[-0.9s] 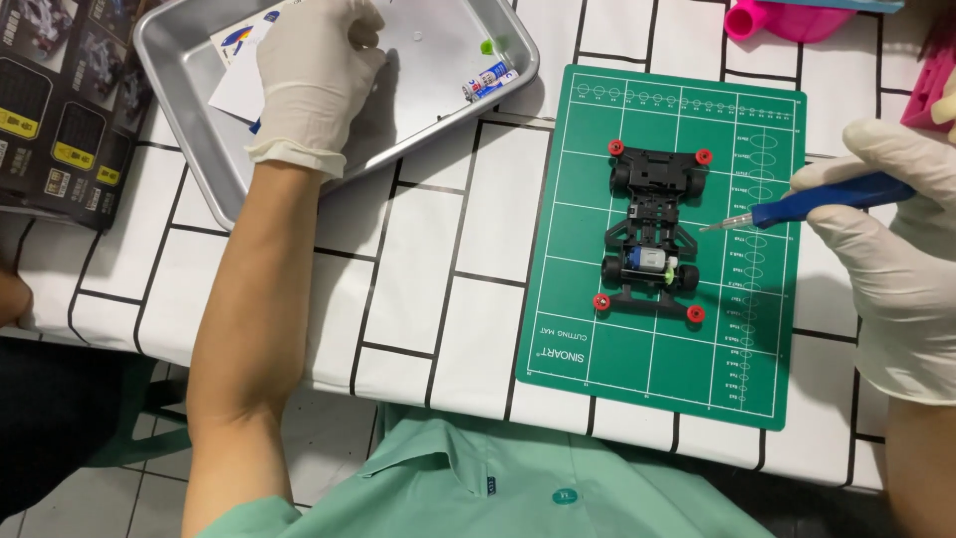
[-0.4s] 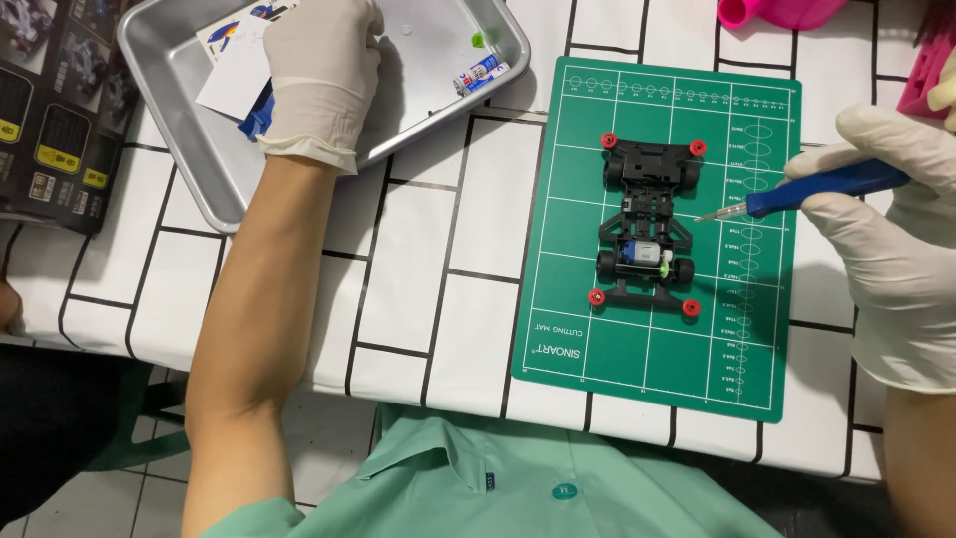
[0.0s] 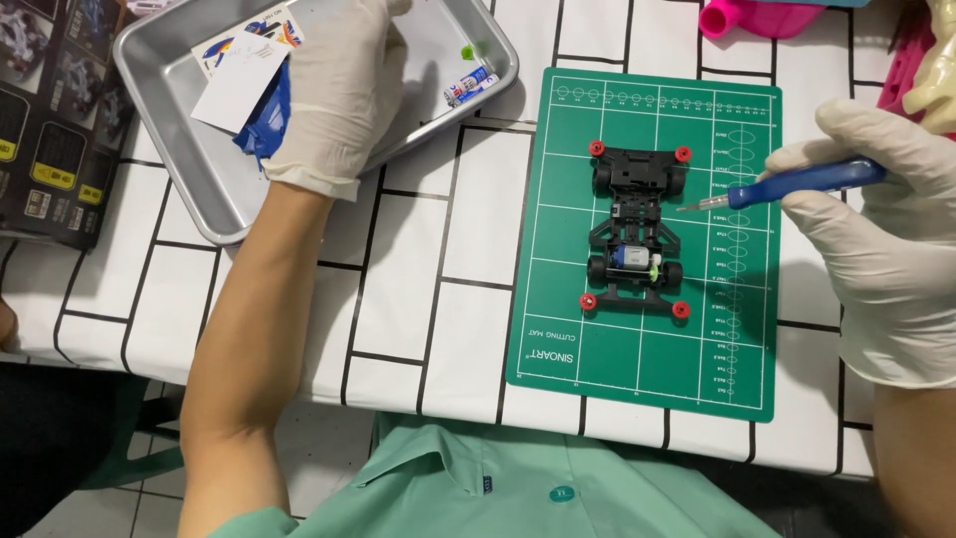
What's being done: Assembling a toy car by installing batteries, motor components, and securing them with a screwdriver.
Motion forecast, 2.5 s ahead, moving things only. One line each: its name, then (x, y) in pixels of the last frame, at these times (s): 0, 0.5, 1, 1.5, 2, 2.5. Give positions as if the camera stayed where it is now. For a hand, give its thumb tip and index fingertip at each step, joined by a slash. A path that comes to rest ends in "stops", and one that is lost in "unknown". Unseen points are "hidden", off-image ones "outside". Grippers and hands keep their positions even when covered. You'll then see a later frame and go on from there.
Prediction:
blue-handled screwdriver: (786, 184) (715, 220) (698, 225) (692, 228) (685, 241) (709, 233)
tiny metal screw: hidden hidden (605, 223) (608, 228) (613, 233) (621, 236)
left hand: (392, 54)/(408, 11) (583, 199)/(617, 128) (594, 218)/(632, 148) (596, 223)/(635, 159) (601, 228)/(648, 167) (616, 233)/(656, 164)
right hand: (786, 194)/(827, 117) (721, 228)/(742, 192) (700, 230)/(720, 194) (699, 241)/(706, 191) (689, 237)/(711, 200) (698, 240)/(753, 179)

